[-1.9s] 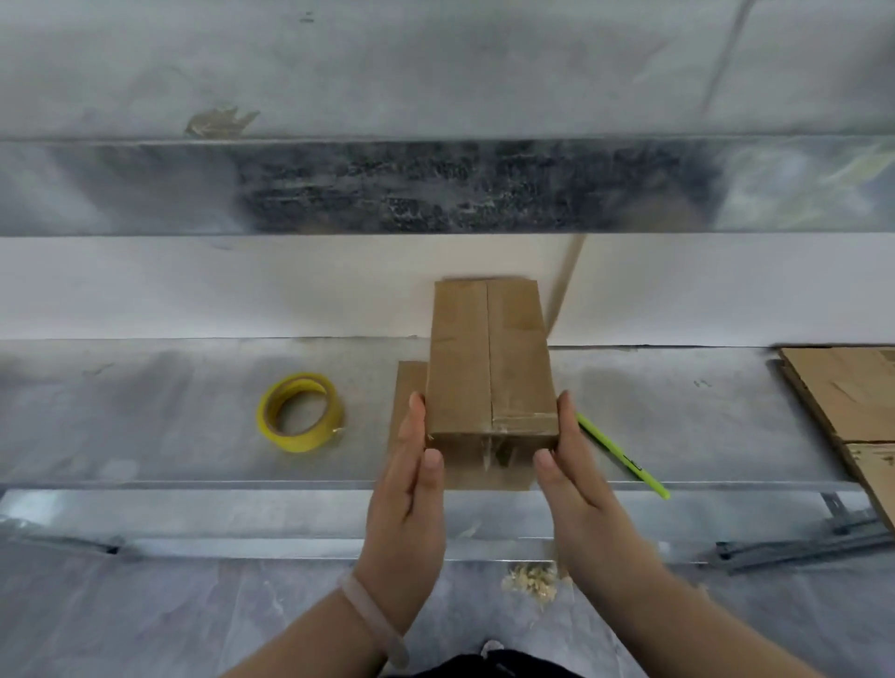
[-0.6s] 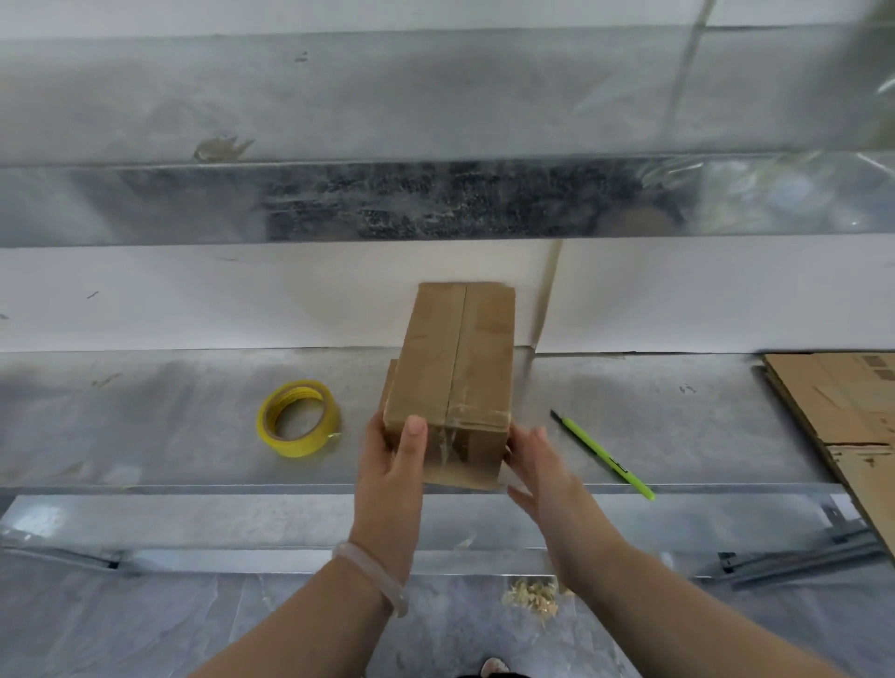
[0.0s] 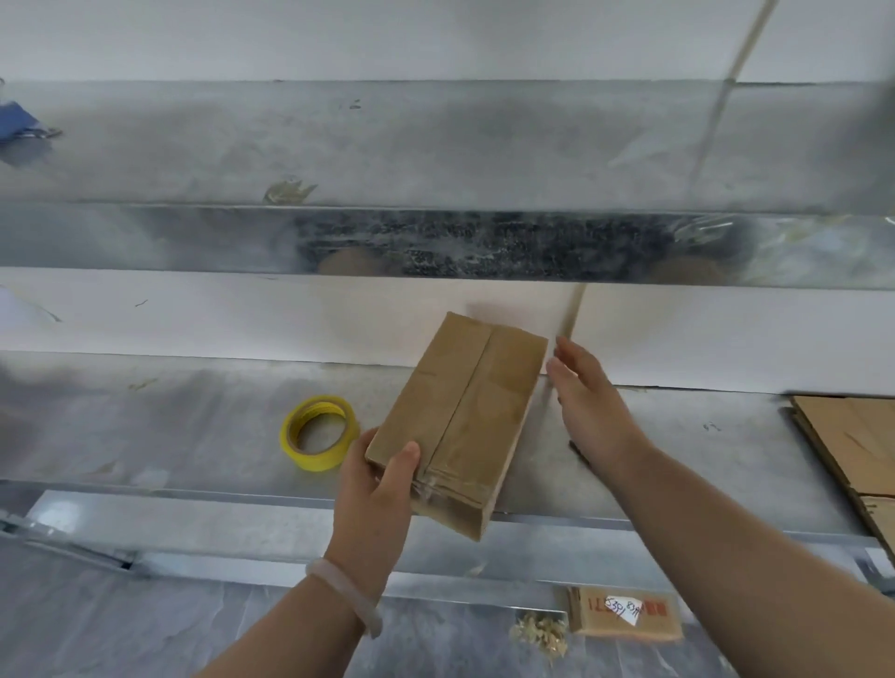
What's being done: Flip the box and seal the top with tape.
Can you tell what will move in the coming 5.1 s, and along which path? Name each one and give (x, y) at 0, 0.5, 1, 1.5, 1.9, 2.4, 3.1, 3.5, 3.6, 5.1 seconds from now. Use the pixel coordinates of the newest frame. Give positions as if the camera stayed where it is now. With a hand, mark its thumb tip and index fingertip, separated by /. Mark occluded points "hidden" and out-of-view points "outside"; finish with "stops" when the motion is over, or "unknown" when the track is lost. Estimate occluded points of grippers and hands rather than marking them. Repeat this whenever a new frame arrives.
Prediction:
small brown cardboard box: (460, 419) (479, 435) (475, 448) (475, 441) (492, 451) (493, 466) (470, 430) stops
yellow tape roll: (319, 432) (319, 432) (319, 432) (319, 432) (319, 432) (319, 432) (319, 432) (319, 432) (317, 439) (295, 471)
left hand: (416, 438)/(409, 426) (373, 373)/(381, 348) (392, 414)/(400, 393) (382, 405)/(402, 402) (376, 338)/(368, 343) (429, 398)/(391, 367) (412, 383)/(423, 358) (309, 499)/(318, 464) (310, 495)/(316, 472) (299, 471)/(304, 461)
right hand: (549, 356)/(550, 336) (567, 396)/(569, 349) (552, 430)/(562, 386) (561, 399)/(551, 374) (561, 410)/(540, 390) (583, 437)/(549, 400) (492, 460)/(514, 393) (482, 469)/(488, 412) (470, 466)/(480, 409) (482, 431)/(483, 456)

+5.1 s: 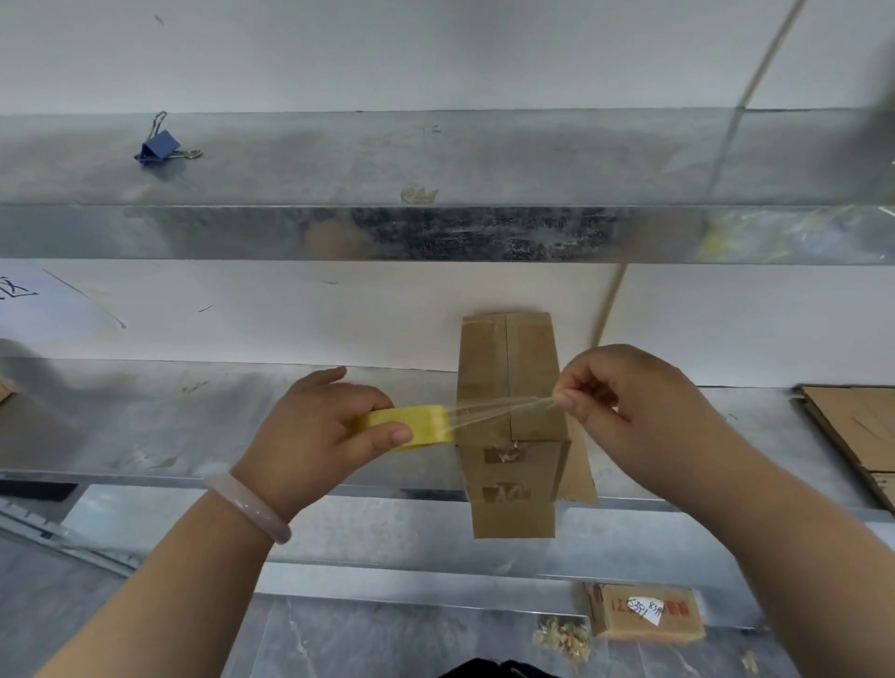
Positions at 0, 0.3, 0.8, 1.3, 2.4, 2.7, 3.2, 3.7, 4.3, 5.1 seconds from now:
small brown cardboard box: (512, 419) (512, 419) (512, 419) (512, 419) (512, 419) (511, 417) (512, 417) (515, 406) (514, 401) (515, 398)
yellow tape roll: (403, 426) (382, 453) (402, 434) (418, 433) (447, 436) (447, 434) (449, 435) (449, 435) (431, 438) (422, 434)
left hand: (410, 424)/(392, 429) (392, 415)/(366, 441) (437, 432)/(383, 436) (441, 435)/(399, 435) (465, 438)/(458, 389) (466, 435)/(458, 388) (467, 435)/(458, 388) (470, 436)/(461, 385) (451, 447)/(446, 398) (445, 441)/(445, 421)
right hand: (553, 394)/(560, 411) (609, 415)/(617, 430) (635, 436)/(639, 446) (625, 443)/(630, 451) (594, 433)/(592, 412) (572, 438)/(567, 413) (579, 443)/(568, 414) (493, 439)/(484, 418) (479, 435)/(488, 422) (480, 431)/(487, 420)

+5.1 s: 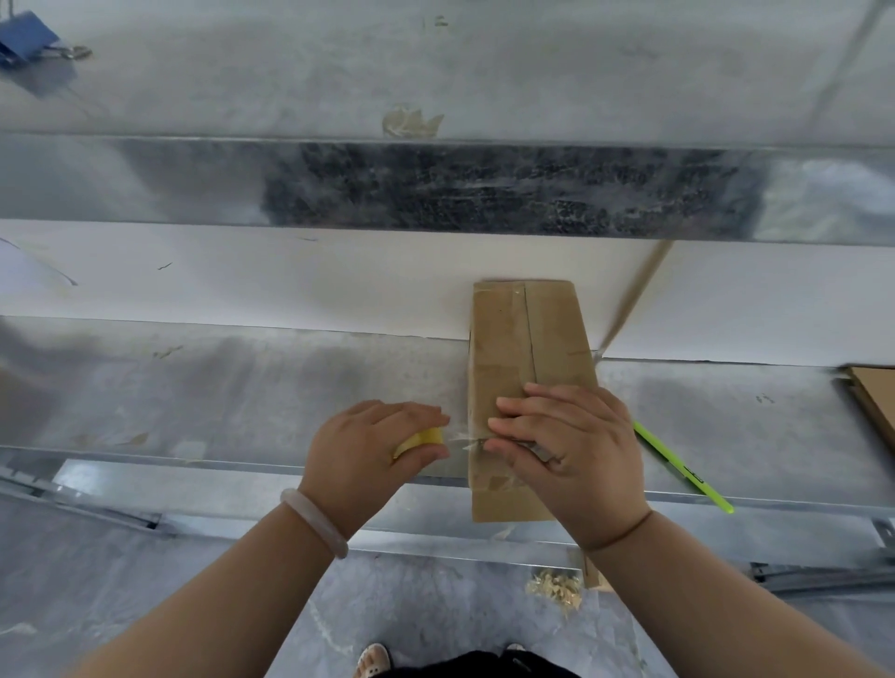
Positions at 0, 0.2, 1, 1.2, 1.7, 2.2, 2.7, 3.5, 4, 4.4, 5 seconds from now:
yellow tape roll: (418, 442) (422, 448) (440, 472) (425, 457) (417, 456) (421, 458) (390, 408) (361, 415) stops
green utility knife: (681, 467) (681, 467) (665, 438) (644, 474) (429, 471) (437, 468) (466, 513) (659, 444) (684, 455) stops
left hand: (446, 441)/(447, 413) (457, 437)/(460, 435) (451, 441)/(456, 446) (445, 448)/(455, 431) (432, 447)/(432, 448) (437, 450)/(432, 456) (403, 407)/(400, 403) (389, 438)/(387, 411) (524, 407)/(465, 354) (547, 427)/(511, 365) (517, 409)/(457, 365)
right hand: (489, 431)/(497, 418) (494, 434)/(495, 416) (687, 469)/(678, 481) (652, 524)/(643, 512) (460, 539)/(457, 459) (473, 542)/(468, 448) (493, 596)/(482, 518) (673, 468)/(678, 437) (591, 410)/(602, 360) (557, 429)/(571, 371) (598, 410)/(605, 366)

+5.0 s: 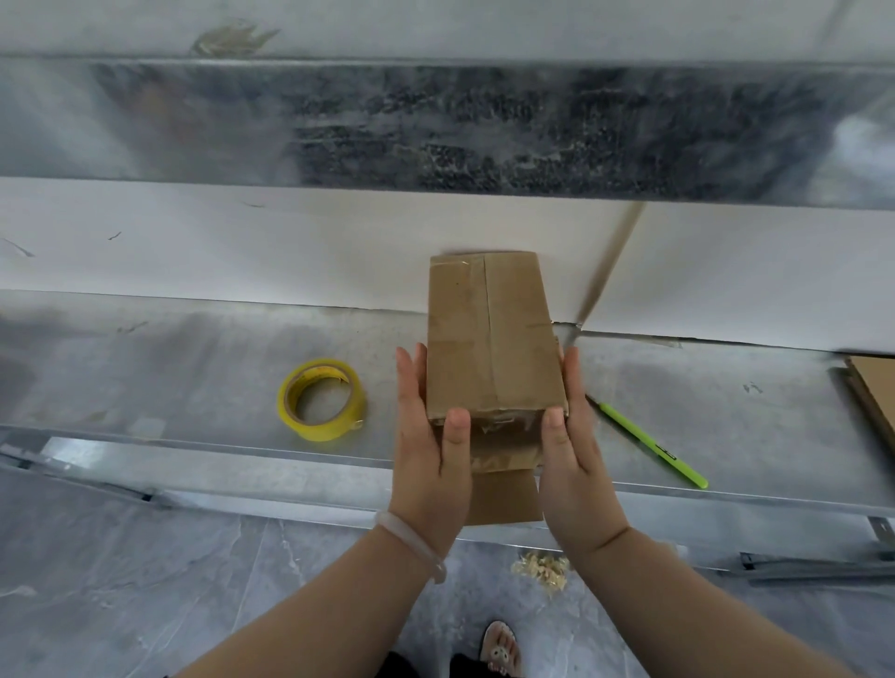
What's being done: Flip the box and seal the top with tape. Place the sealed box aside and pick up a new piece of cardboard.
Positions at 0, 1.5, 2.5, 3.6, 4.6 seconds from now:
small brown cardboard box: (494, 370) (498, 408) (473, 421) (497, 422) (472, 376)
left hand: (461, 396)/(405, 346) (475, 498)/(439, 416) (444, 384)/(456, 337) (416, 368)/(431, 356) (380, 396)/(367, 332)
right hand: (553, 398)/(568, 350) (590, 419)/(561, 388) (490, 404)/(486, 368) (578, 354)/(569, 357) (561, 459)/(576, 360)

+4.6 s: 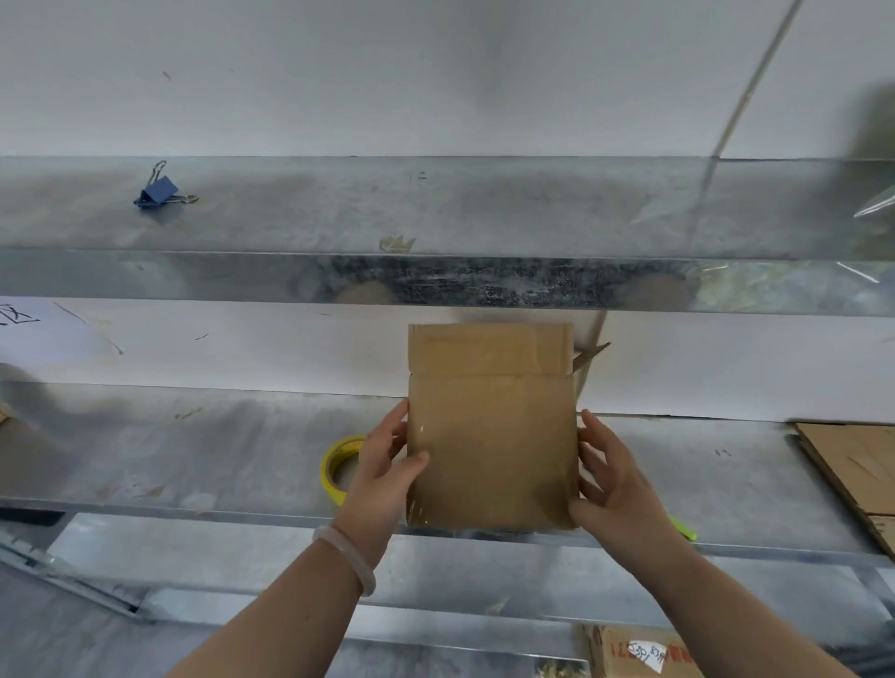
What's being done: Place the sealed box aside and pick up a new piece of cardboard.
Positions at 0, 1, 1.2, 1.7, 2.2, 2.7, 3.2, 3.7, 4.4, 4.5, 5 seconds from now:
small brown cardboard box: (492, 436) (501, 448) (502, 444) (505, 440) (506, 427) (507, 435) (422, 424) (11, 500) outside outside outside
left hand: (423, 452)/(412, 403) (435, 397)/(415, 344) (382, 391)/(398, 345) (433, 424)/(444, 401) (457, 463)/(458, 366) (401, 387)/(392, 365) (279, 398)/(284, 379) outside outside outside outside
right hand: (567, 502)/(570, 419) (598, 439)/(577, 432) (602, 442)/(609, 372) (578, 429)/(560, 375) (542, 411)/(560, 345) (627, 405)/(631, 380) (540, 368)/(532, 331) (177, 399)/(173, 361) (0, 346)/(6, 334) outside/(2, 326) outside

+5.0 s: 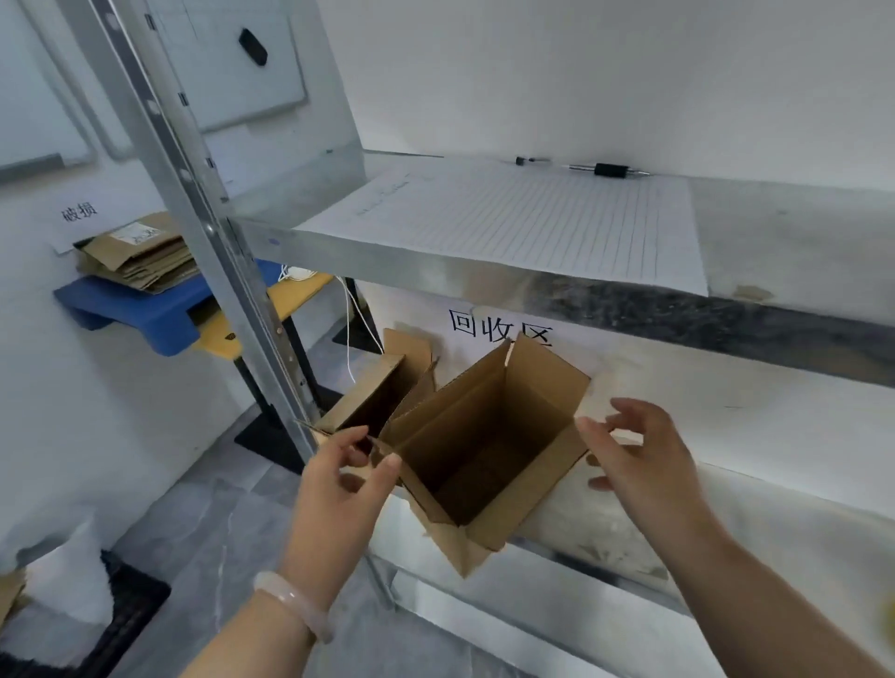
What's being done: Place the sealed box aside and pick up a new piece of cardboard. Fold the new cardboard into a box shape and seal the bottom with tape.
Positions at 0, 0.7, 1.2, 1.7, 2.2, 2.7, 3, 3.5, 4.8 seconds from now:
small brown cardboard box: (482, 454) (442, 440) (424, 425) (442, 426) hidden hidden hidden hidden hidden
left hand: (395, 452)/(371, 422) (388, 410)/(390, 419) (399, 400)/(404, 362) (793, 552)/(816, 477) unknown
right hand: (577, 415)/(613, 391) (527, 438)/(505, 441) (511, 410)/(511, 393) (862, 627)/outside unknown

